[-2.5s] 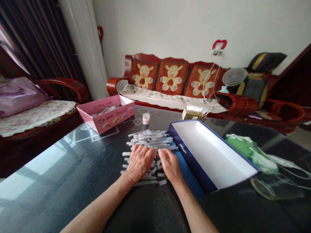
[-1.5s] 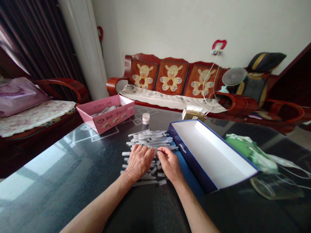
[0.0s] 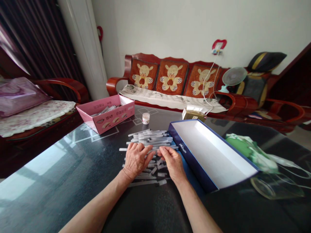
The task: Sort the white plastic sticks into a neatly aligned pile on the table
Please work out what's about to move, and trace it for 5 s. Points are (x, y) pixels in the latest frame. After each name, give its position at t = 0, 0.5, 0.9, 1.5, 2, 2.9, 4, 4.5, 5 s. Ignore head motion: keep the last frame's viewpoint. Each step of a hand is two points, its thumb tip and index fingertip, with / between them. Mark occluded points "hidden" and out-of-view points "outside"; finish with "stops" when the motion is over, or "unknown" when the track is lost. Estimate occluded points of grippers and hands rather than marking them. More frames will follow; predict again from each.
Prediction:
white plastic stick: (138, 150) (136, 150) (132, 144) (143, 143) (145, 149) (144, 151) (145, 154) stops
left hand: (152, 152)/(152, 147) (152, 152)/(151, 151) (144, 144)/(146, 140) (130, 130)/(134, 130) (153, 152)/(155, 146) (154, 153)/(152, 152) (155, 155)/(155, 152) (154, 154)/(153, 153) (155, 157)/(154, 157)
right hand: (163, 147)/(160, 148) (159, 153)/(156, 149) (159, 156)/(156, 153) (158, 152)/(153, 148) (160, 150)/(158, 149) (160, 150)/(156, 148) (159, 155)/(155, 153) (160, 152)/(158, 154) (161, 154)/(158, 154)

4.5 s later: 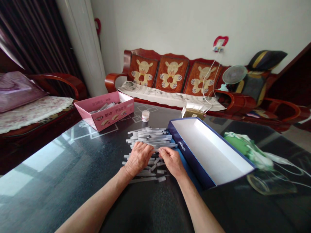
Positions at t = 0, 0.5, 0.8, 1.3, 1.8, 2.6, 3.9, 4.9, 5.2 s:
white plastic stick: (146, 151) (145, 153) (145, 155) (145, 152) (151, 150) (150, 150) (145, 159) (144, 155) hidden
left hand: (153, 151)/(153, 151) (155, 154)/(154, 154) (154, 156)/(153, 157) (154, 152)/(153, 152) (155, 153)/(156, 152) (155, 152)/(157, 154) (154, 159)/(149, 165) (152, 154)/(154, 151) (149, 153)/(148, 153)
right hand: (160, 149)/(157, 152) (161, 152)/(158, 151) (160, 154)/(157, 153) (159, 148)/(158, 152) (163, 149)/(158, 148) (162, 147)/(159, 147) (163, 159)/(160, 164) (161, 154)/(158, 154) (167, 153)/(163, 154)

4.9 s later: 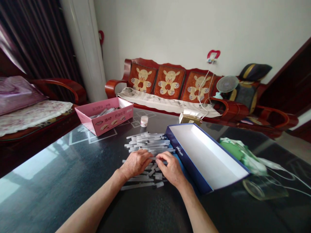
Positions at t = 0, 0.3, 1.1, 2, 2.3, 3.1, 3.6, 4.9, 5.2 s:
white plastic stick: hidden hidden hidden hidden (144, 148) (140, 150) (139, 149) (137, 150) (137, 151)
left hand: (150, 159)/(152, 156) (147, 158)/(147, 158) (140, 147)/(138, 152) (145, 151)/(148, 143) (144, 150)/(148, 146) (151, 153)/(151, 149) (150, 152)/(149, 149) stops
right hand: (159, 159)/(157, 159) (165, 158)/(161, 159) (160, 152)/(158, 151) (157, 151)/(154, 149) (157, 151)/(155, 147) (155, 148)/(154, 151) (154, 148)/(154, 154) (154, 149)/(153, 149) (153, 151)/(151, 149)

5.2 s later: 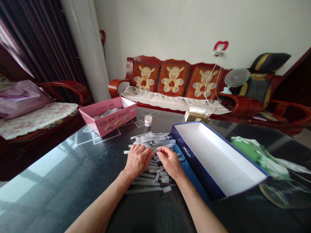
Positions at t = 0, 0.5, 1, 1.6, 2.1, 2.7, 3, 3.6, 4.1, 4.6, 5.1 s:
white plastic stick: (141, 152) (141, 152) (141, 151) (141, 152) (141, 151) (140, 151) (140, 152) (136, 149) (136, 149) (155, 153) (147, 150)
left hand: (153, 153)/(151, 151) (153, 153)/(151, 151) (153, 153)/(152, 152) (153, 153)/(152, 151) (152, 153)/(151, 151) (151, 153)/(150, 152) (153, 153)/(153, 150) (150, 151)/(149, 149) (151, 151)/(154, 146) (162, 164)/(168, 158) (145, 148)/(147, 139)

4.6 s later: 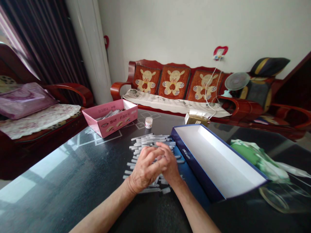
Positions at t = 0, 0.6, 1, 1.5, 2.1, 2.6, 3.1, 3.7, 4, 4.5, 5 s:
white plastic stick: (155, 154) (147, 151) (152, 155) (154, 158) hidden hidden (155, 158) (156, 158) (152, 160) (148, 151) hidden
left hand: (162, 165)/(167, 159) (146, 149)/(147, 141) (155, 155)/(154, 159) (159, 156)/(159, 161) (160, 158)/(159, 160) (157, 156)/(156, 159) (157, 157)/(157, 159) (157, 157)/(157, 160) (160, 153)/(159, 167) (150, 153)/(151, 152) (152, 160)/(153, 161)
right hand: (161, 153)/(158, 150) (161, 152)/(159, 150) (159, 151)/(155, 149) (164, 153)/(153, 152) (165, 153)/(156, 156) (160, 150)/(155, 151) (161, 150)/(157, 151) (162, 149)/(157, 150) (168, 146)/(164, 146) (166, 150)/(166, 148) (166, 160)/(162, 162)

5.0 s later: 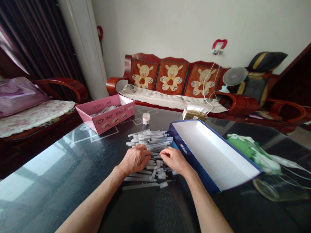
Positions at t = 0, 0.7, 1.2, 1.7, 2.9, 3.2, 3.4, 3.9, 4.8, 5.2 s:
white plastic stick: hidden hidden (145, 146) (146, 145) (138, 149) stops
left hand: (149, 156)/(150, 157) (142, 145)/(139, 151) (153, 155)/(158, 147) (143, 146)/(147, 142) (151, 149)/(151, 148) stops
right hand: (163, 155)/(160, 157) (168, 158)/(166, 158) (157, 152)/(155, 152) (164, 145)/(162, 143) (155, 149)/(155, 145) (156, 148)/(154, 148) (155, 150)/(154, 144) (155, 150)/(154, 144) (156, 148)/(155, 148) (156, 148)/(155, 148)

